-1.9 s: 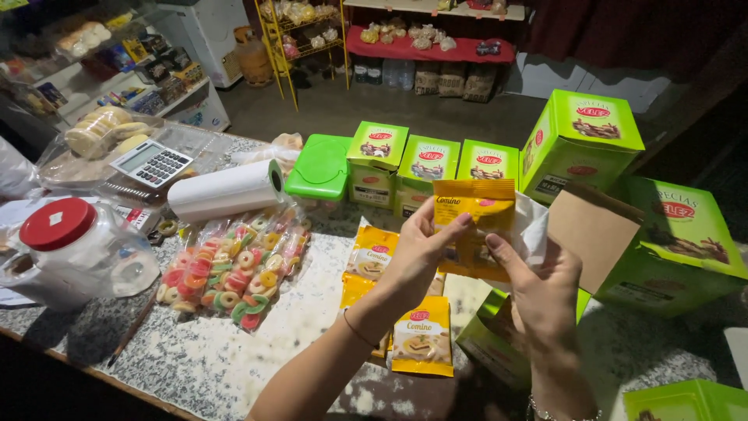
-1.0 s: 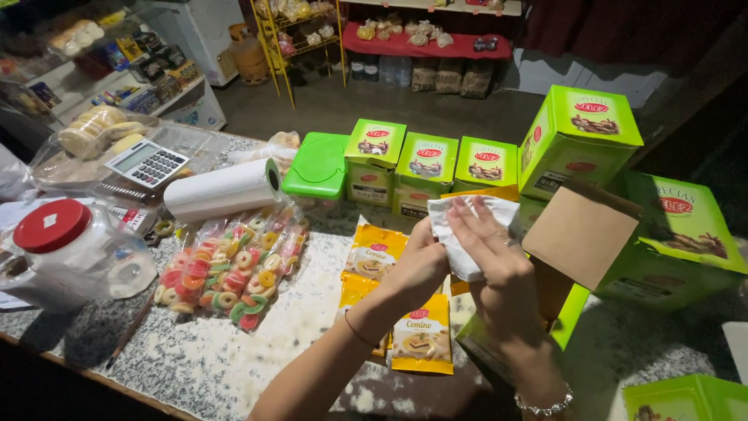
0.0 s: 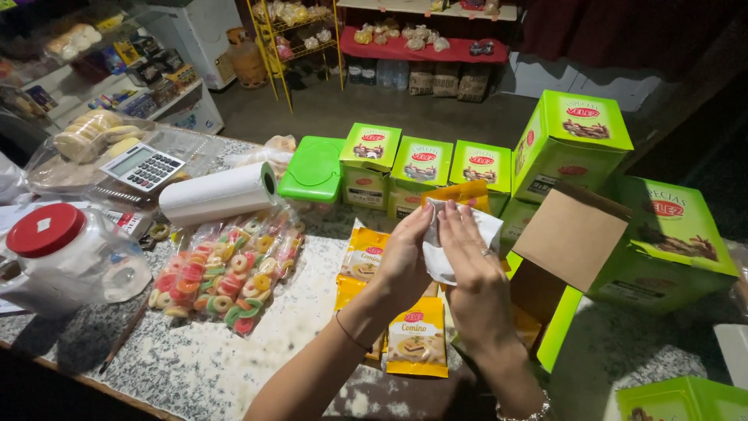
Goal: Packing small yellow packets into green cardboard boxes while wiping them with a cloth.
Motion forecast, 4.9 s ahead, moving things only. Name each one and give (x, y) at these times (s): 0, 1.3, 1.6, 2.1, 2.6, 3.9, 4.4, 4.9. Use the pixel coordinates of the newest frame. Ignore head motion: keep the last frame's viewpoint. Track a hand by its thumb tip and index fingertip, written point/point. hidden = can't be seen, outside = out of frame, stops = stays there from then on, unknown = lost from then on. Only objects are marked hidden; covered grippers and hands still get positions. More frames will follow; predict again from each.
yellow cumin packet: (459, 226) (433, 215) (432, 220) (424, 212) (422, 216) (534, 300) hidden hidden
white wiping cloth: (459, 240) (436, 250) (460, 241) (419, 265) (480, 255) (684, 273) (679, 273) (651, 266)
left hand: (434, 210)/(450, 205) (399, 182)/(468, 206) (413, 176)/(461, 200) (381, 177)/(443, 178) (382, 179)/(440, 176) (505, 300)/(536, 254) (506, 309)/(527, 313) (416, 312)/(407, 290)
right hand: (474, 260)/(441, 215) (441, 270)/(413, 231) (464, 264)/(436, 222) (425, 281)/(390, 255) (457, 275)/(451, 251) (693, 270)/(669, 243) (673, 260)/(658, 246) (647, 255)/(629, 241)

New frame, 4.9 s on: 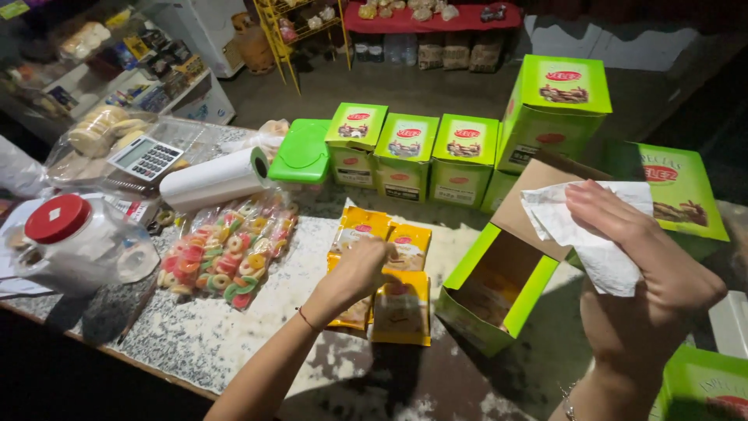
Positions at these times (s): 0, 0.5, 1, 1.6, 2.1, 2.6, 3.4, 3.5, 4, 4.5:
white wiping cloth: (588, 228) (553, 226) (539, 223) (498, 210) (504, 197) (424, 212) (429, 204) (435, 198) (447, 187) (417, 212)
yellow cumin packet: (401, 308) (401, 308) (404, 287) (445, 216) (436, 212) (434, 205) (435, 201) (432, 202) (427, 206) (422, 189)
left hand: (401, 285)/(393, 264) (404, 291)/(391, 284) (412, 278)/(400, 262) (452, 182)/(447, 171) (411, 155)/(424, 191) (379, 154)/(450, 151) (370, 154)/(426, 163) (384, 155)/(441, 164) (416, 173)/(442, 196) (382, 153)/(423, 136)
right hand: (582, 217)/(570, 204) (540, 218)/(537, 205) (535, 259)/(523, 206) (500, 234)/(486, 188) (494, 203)/(497, 194) (418, 232)/(399, 188) (439, 229)/(403, 181) (429, 228)/(412, 178) (441, 216)/(448, 161) (415, 236)/(395, 196)

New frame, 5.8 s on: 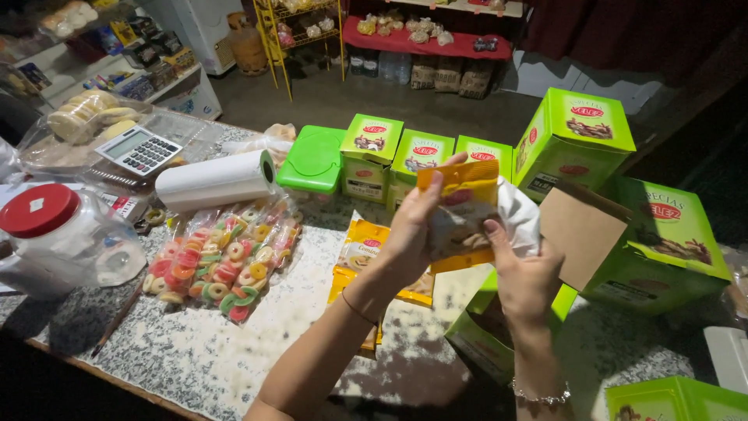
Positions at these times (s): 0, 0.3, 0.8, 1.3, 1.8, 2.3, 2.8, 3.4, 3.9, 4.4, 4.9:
white wiping cloth: (519, 218) (540, 215) (445, 232) (459, 224) (431, 252) (462, 245) (492, 236) (461, 221) (553, 223) (541, 221) (454, 231)
yellow cumin packet: (462, 216) (469, 211) (450, 198) (439, 195) (437, 190) (435, 191) (439, 194) (452, 209) (484, 211) (476, 219) (479, 217)
left hand: (444, 174)/(469, 156) (447, 182)/(467, 193) (419, 180)/(446, 204) (410, 167)/(438, 211) (403, 162)/(445, 168) (402, 149)/(453, 162) (405, 160)/(447, 165) (429, 184)/(470, 188) (478, 197)/(464, 171) (464, 191)/(477, 203) (410, 171)/(463, 203)
right hand: (476, 216)/(494, 247) (512, 224)/(526, 225) (434, 249)/(429, 216) (491, 266)/(456, 200) (423, 268)/(409, 235) (457, 256)/(435, 233) (491, 244)/(469, 223) (454, 233)/(461, 207) (519, 239)/(539, 228) (530, 224)/(545, 193) (442, 251)/(437, 201)

